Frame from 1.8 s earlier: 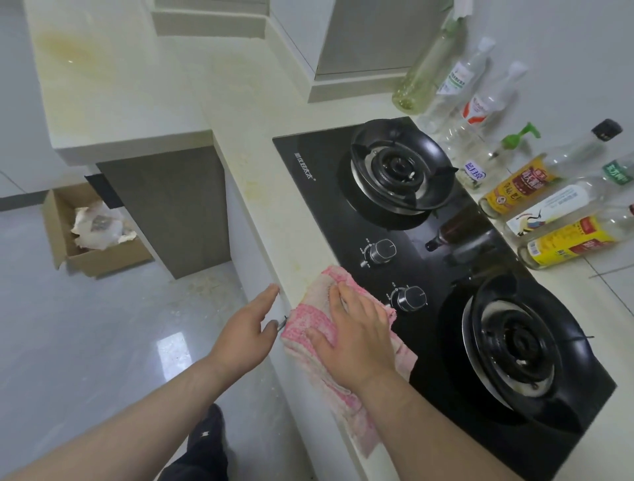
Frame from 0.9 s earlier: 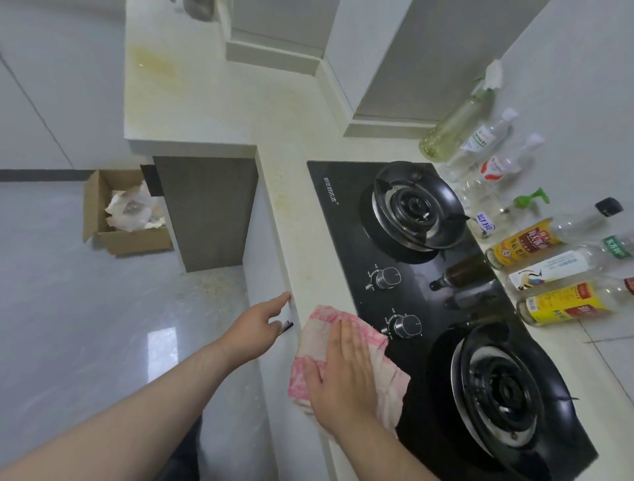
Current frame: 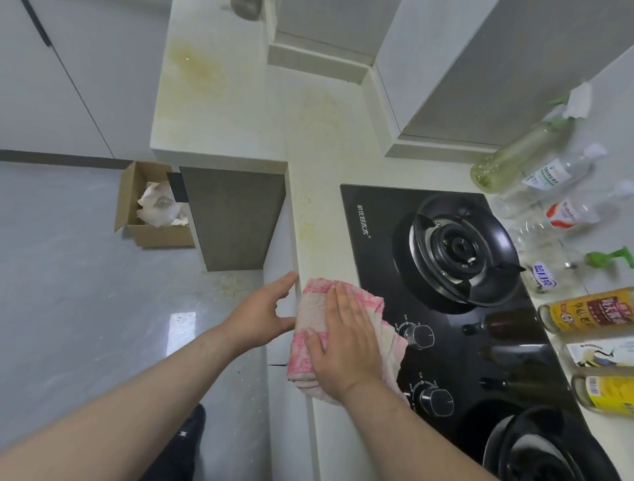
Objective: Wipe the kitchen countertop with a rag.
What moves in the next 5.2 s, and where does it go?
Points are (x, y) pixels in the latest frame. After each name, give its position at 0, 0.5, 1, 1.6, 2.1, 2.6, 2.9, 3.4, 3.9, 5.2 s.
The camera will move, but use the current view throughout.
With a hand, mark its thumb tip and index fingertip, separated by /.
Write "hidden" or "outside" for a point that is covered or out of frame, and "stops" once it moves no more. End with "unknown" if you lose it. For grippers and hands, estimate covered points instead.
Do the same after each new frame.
pink and white striped rag: (344, 340) (339, 306) (344, 339) (364, 456) (348, 366) (340, 311) (334, 282) (327, 243) (321, 212) (320, 159)
left hand: (303, 318)/(297, 266) (296, 307)/(290, 263) (286, 331)/(286, 300) (300, 368)/(306, 328) (305, 343)/(309, 317) (300, 303)/(304, 270) (300, 277)/(304, 250) (294, 236)/(291, 201) (271, 221)/(298, 189) (280, 154)/(294, 165)
right hand: (312, 327)/(334, 283) (307, 293)/(328, 256) (309, 327)/(333, 286) (320, 443)/(348, 383) (313, 357)/(335, 303) (307, 300)/(328, 258) (302, 269)/(325, 233) (298, 232)/(319, 200) (296, 202)/(315, 175) (295, 145)/(317, 126)

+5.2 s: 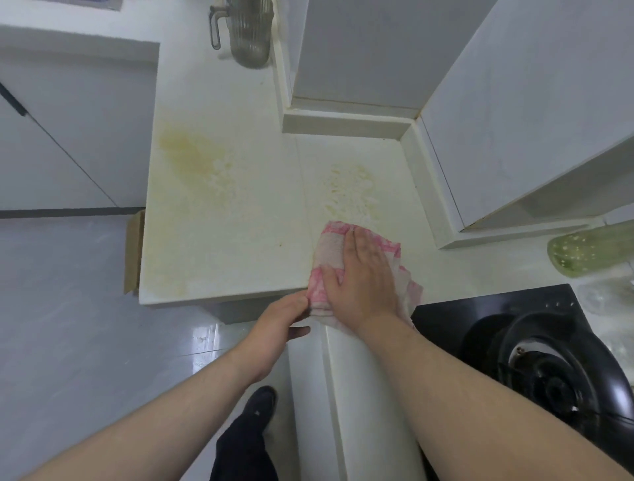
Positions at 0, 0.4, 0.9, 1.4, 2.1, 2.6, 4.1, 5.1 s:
pink and white striped rag: (361, 277) (360, 243) (365, 270) (359, 233) (354, 192) (361, 240) (444, 283) (431, 291)
left hand: (311, 299)/(327, 295) (303, 299)/(317, 290) (295, 298)/(315, 293) (313, 172)/(306, 194) (319, 42)/(318, 18) (323, 44)/(320, 26) (577, 182)/(551, 75) (576, 179)/(548, 75)
right hand: (327, 262)/(353, 227) (328, 230)/(352, 198) (328, 261)/(349, 221) (323, 220)/(342, 187) (319, 179)/(335, 150) (319, 233)/(336, 198) (414, 263)/(464, 250) (399, 272)/(448, 255)

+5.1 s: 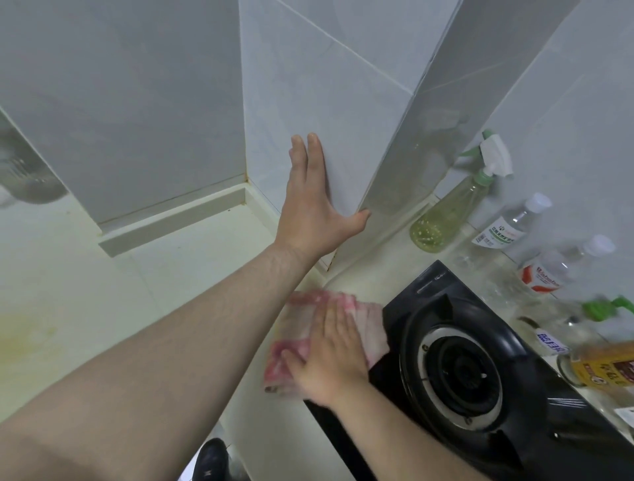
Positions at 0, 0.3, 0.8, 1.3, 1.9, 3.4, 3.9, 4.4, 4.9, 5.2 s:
pink and white striped rag: (325, 343) (284, 366) (259, 291) (241, 270) (188, 262) (228, 244) (232, 241) (252, 269) (256, 276) (240, 250)
left hand: (371, 208)/(306, 136) (368, 211)/(304, 132) (139, 233)/(118, 210) (72, 104)/outside (73, 108)/outside (73, 112)/outside (73, 110)/outside (70, 113)/outside (71, 115)/outside (74, 113)/outside
right hand: (287, 344)/(327, 297) (239, 377)/(276, 314) (224, 297)/(249, 249) (216, 279)/(231, 242) (150, 277)/(162, 239) (196, 250)/(219, 211) (195, 234)/(235, 205) (216, 274)/(251, 232) (213, 283)/(256, 236) (198, 258)/(236, 215)

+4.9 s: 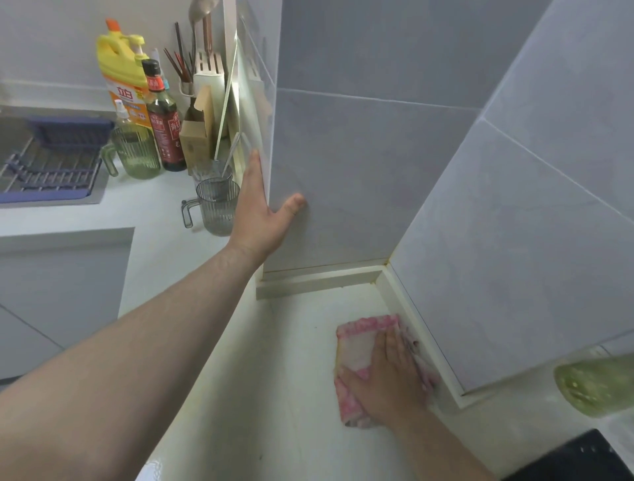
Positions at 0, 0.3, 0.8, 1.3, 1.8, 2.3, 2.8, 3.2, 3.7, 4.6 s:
pink and white striped rag: (381, 369) (366, 332) (401, 413) (384, 403) (308, 387) (289, 336) (289, 388) (298, 479) (259, 409) (248, 375)
left hand: (299, 192)/(259, 149) (302, 191)/(258, 150) (300, 188)/(260, 149) (240, 233)/(232, 204) (65, 435)/(99, 410) (71, 438)/(108, 410) (70, 441)/(107, 410) (68, 439)/(104, 409) (67, 439)/(103, 408) (67, 452)/(105, 414)
right hand: (339, 362)/(386, 324) (329, 327)/(368, 293) (361, 409)/(404, 359) (339, 394)/(376, 354) (268, 385)/(271, 342) (246, 340)/(252, 304) (241, 400)/(250, 352) outside/(257, 457) (207, 418)/(224, 365) (200, 386)/(217, 342)

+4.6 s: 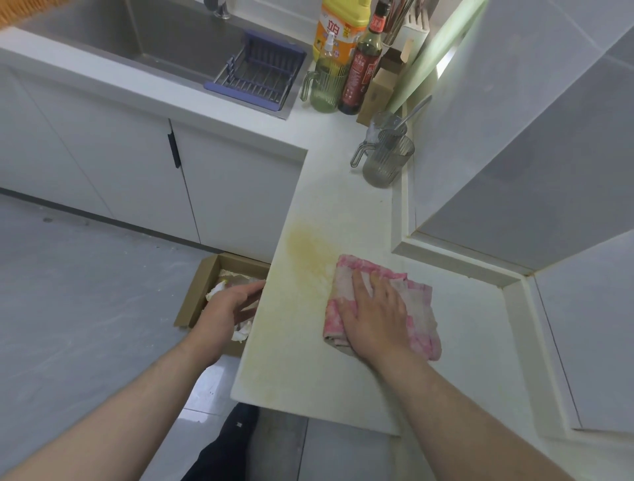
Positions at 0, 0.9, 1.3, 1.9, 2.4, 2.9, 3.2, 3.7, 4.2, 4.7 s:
pink and white striped rag: (379, 307) (354, 384) (290, 358) (330, 387) (308, 310) (322, 244) (323, 244) (331, 349) (307, 321) (313, 249)
left hand: (249, 293)/(275, 282) (244, 348)/(261, 319) (238, 335)/(259, 324) (231, 333)/(256, 321) (237, 314)/(262, 303) (224, 325)/(261, 304) (223, 332)/(262, 307) (224, 338)/(264, 309) (221, 336)/(263, 308) (220, 342)/(259, 308)
right hand: (344, 296)/(357, 270) (312, 398)/(328, 332) (241, 360)/(275, 306) (288, 380)/(316, 341) (269, 301)/(296, 265) (289, 233)/(311, 209) (289, 235)/(310, 211) (291, 345)/(312, 299) (266, 313)/(292, 270) (278, 240)/(301, 215)

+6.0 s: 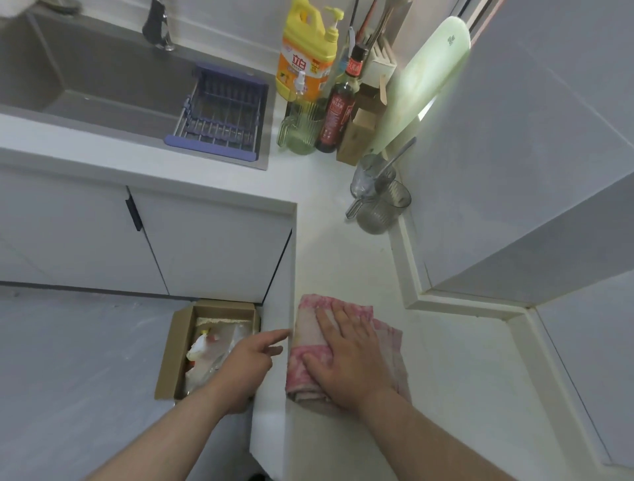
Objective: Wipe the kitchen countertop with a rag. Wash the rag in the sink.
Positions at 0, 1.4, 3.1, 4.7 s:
pink and white striped rag: (345, 353) (347, 453) hidden outside
left hand: (260, 367)/(291, 332) (235, 431)/(268, 384) unknown
right hand: (306, 351)/(321, 302) (303, 463)/(307, 416) unknown

